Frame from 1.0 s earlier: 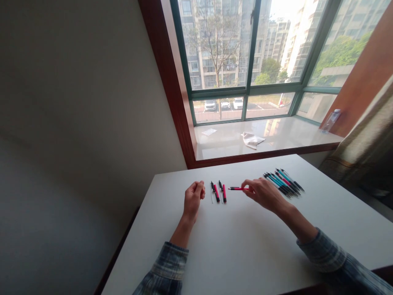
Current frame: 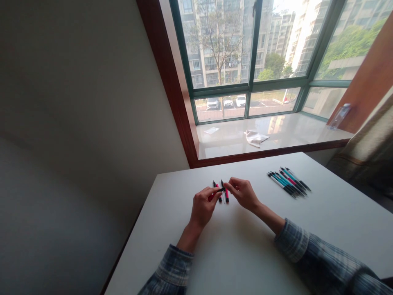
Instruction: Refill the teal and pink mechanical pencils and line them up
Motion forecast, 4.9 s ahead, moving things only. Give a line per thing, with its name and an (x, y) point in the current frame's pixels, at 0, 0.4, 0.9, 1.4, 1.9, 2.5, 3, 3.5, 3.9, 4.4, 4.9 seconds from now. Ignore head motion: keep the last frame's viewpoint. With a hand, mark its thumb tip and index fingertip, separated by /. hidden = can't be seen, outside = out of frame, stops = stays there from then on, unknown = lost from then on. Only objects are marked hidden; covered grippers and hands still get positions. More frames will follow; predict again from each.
pink mechanical pencil: (216, 191) (215, 191) (210, 191) (210, 190) (218, 193) (216, 193) (219, 193) (219, 197) stops
left hand: (223, 193)/(225, 190) (222, 190)/(223, 198) (215, 187)/(216, 186) (215, 188)/(215, 185) (223, 193)/(221, 194) (220, 189)/(218, 196) (222, 190)/(220, 192) (222, 189)/(223, 193) stops
right hand: (224, 184)/(232, 193) (224, 185)/(222, 185) (234, 179)/(230, 177) (233, 178)/(229, 176) (221, 185)/(233, 193) (221, 187)/(226, 188) (223, 186)/(223, 173) (224, 186)/(222, 176) (225, 186)/(223, 176) (224, 186)/(222, 178) (222, 187)/(222, 178)

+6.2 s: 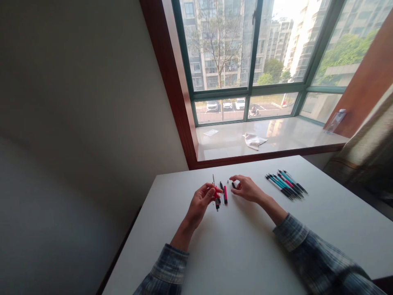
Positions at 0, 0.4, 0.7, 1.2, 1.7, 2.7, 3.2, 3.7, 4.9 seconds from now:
pink mechanical pencil: (216, 197) (216, 198) (216, 199) (217, 198) (212, 197) (192, 190) (198, 191) (200, 191) (205, 194)
thin pencil lead tube: (214, 180) (214, 180) (214, 180) (216, 182) (230, 176) (228, 197) hidden hidden (229, 198)
left hand: (217, 189)/(216, 191) (217, 189)/(217, 191) (217, 190)/(217, 192) (218, 190)/(218, 191) (220, 192)/(220, 193) (204, 183)/(204, 185) (209, 185)/(210, 188) (212, 186)/(213, 189) (216, 187)/(219, 191)
right hand: (233, 189)/(229, 180) (235, 191)/(229, 175) (234, 192)/(230, 169) (220, 191)/(218, 189) (230, 175)/(229, 178) (229, 199)/(226, 197) (230, 195)/(226, 191) (228, 195)/(226, 192) (229, 187)/(221, 179)

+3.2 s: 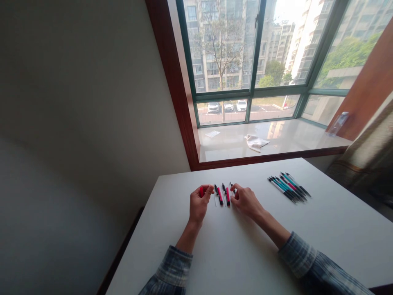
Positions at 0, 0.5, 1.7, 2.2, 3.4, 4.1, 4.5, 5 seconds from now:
pink mechanical pencil: (202, 192) (204, 192) (209, 195) (208, 198) (220, 188) (241, 177) (245, 190) (240, 190)
left hand: (214, 186)/(213, 189) (216, 187)/(216, 190) (220, 188)/(223, 193) (211, 184)/(217, 187) (215, 187)/(212, 186) (224, 192)/(221, 193) stops
right hand: (233, 197)/(229, 192) (231, 196)/(230, 193) (232, 189)/(224, 180) (228, 190)/(224, 188) (227, 187)/(226, 186) (244, 177)/(244, 173) (245, 202)/(240, 202) (243, 197)/(238, 192)

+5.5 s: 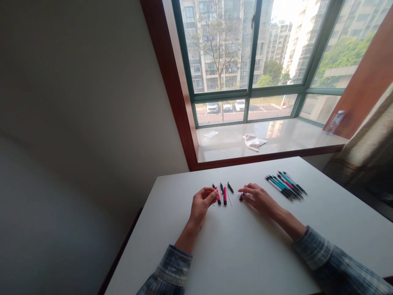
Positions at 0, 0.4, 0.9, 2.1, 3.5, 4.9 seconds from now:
pink mechanical pencil: (243, 194) (243, 196) (240, 193) (237, 199) stops
pink mechanical pencil: (289, 185) (289, 185) (289, 185) (289, 185) (289, 185) (252, 178)
left hand: (219, 192)/(216, 192) (218, 192)/(216, 192) (218, 192)/(216, 192) (229, 196)/(228, 198) (218, 190)/(215, 187) (220, 191)/(221, 188)
right hand: (243, 196)/(238, 193) (245, 198)/(243, 199) (241, 201)/(238, 198) (227, 195)/(226, 194) (230, 192)/(227, 193) (251, 174)/(251, 168)

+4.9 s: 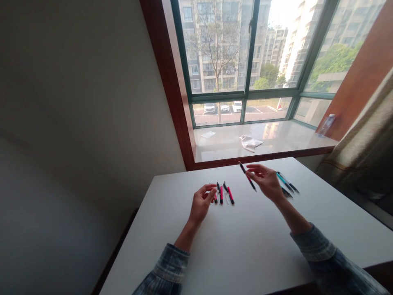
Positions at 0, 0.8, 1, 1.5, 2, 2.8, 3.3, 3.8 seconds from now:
pink mechanical pencil: (247, 176) (221, 193) (227, 199) (220, 196) (218, 193) (217, 194) (215, 192) (214, 193)
small metal pencil tip: hidden hidden hidden hidden hidden (227, 184) (232, 178) (230, 183)
left hand: (217, 189)/(217, 187) (221, 194)/(221, 189) (229, 203)/(231, 198) (222, 193)/(221, 189) (222, 194)/(224, 190) (220, 191)/(223, 196) (218, 189)/(219, 189) (219, 192)/(217, 190)
right hand: (246, 173)/(246, 167) (227, 183)/(223, 189) (228, 183)/(228, 187) (226, 186)/(229, 188) (230, 181)/(235, 194) (227, 185)/(226, 187) (233, 178)/(231, 173) (233, 183)/(230, 179)

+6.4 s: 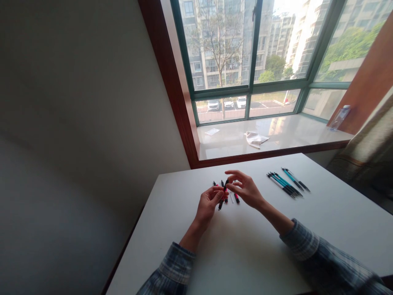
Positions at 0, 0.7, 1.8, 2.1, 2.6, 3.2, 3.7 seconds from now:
pink mechanical pencil: (223, 196) (225, 198) (221, 197) (221, 197) (220, 199) (217, 197) (212, 194)
black pencil grip section: (227, 184) (239, 169) (238, 185) (237, 187) (237, 187) (237, 187) hidden
thin pencil lead tube: hidden hidden (221, 184) (221, 184) (225, 187) (229, 182) (226, 202)
right hand: (226, 186)/(224, 173) (244, 168)/(244, 152) (240, 191)/(234, 175) (239, 190)/(235, 173) (225, 191)/(224, 193) (232, 180)/(234, 183) (221, 197)/(225, 191)

